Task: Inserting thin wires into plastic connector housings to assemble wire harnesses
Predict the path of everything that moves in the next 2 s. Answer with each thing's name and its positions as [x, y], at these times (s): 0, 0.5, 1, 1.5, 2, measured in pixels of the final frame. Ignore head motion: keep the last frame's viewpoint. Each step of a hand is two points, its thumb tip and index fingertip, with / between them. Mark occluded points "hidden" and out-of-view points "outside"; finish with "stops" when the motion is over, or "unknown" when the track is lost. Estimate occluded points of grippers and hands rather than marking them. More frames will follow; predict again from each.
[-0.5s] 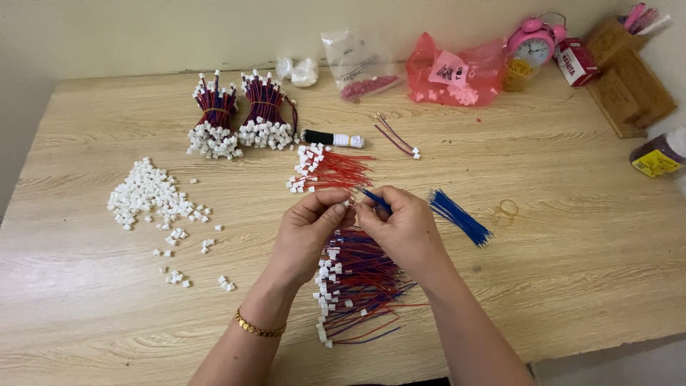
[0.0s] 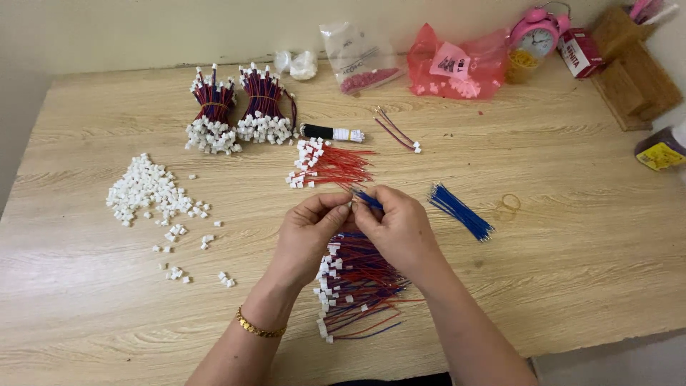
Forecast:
small bunch of blue wires: [369, 199] [422, 162] [379, 182] [366, 190] [374, 199]
red wire with white connector: [350, 204] [338, 216] [338, 216] hidden hidden
red wire with white connector: hidden hidden hidden [333, 188] [350, 203]
left hand: [346, 206]/[350, 196] [312, 201]/[314, 185] [315, 169]/[309, 163] [329, 190]/[334, 181] [348, 199]/[353, 195]
right hand: [354, 206]/[358, 204] [418, 166]/[406, 169] [376, 188]/[373, 190] [358, 193]/[356, 194] [362, 208]/[360, 203]

